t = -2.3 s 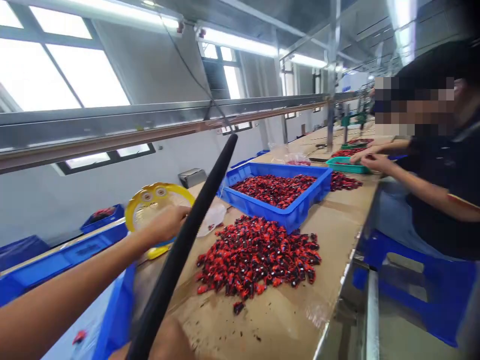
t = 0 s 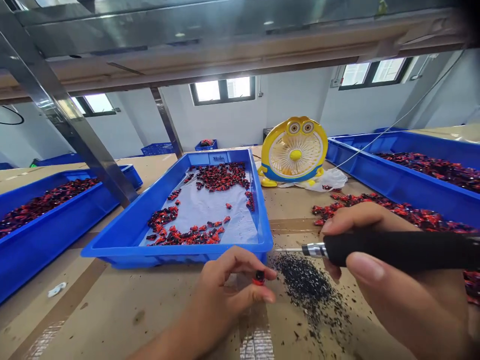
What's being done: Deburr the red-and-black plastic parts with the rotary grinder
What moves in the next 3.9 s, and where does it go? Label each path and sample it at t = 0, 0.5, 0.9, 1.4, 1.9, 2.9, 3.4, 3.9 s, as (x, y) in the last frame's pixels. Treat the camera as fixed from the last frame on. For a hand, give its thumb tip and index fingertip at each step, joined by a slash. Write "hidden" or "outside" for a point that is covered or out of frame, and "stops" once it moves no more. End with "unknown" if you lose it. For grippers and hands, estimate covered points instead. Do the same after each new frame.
black rotary grinder: (390, 250) (357, 296) (334, 298) (332, 300) (333, 308) stops
small red-and-black plastic part: (259, 278) (264, 301) (265, 301) (269, 306) (272, 315) stops
left hand: (282, 297)/(264, 274) (281, 310)/(285, 287) (284, 316)/(283, 290) (284, 319)/(282, 295) (287, 325)/(285, 303) (289, 328)/(283, 302) (289, 323)/(283, 306) (288, 321)/(282, 305)
right hand: (348, 250)/(326, 238) (363, 309)/(331, 290) (319, 306)/(313, 294) (311, 314)/(308, 301) (292, 329)/(300, 302) (307, 310)/(304, 306) (301, 315)/(303, 308) (300, 309)/(302, 305)

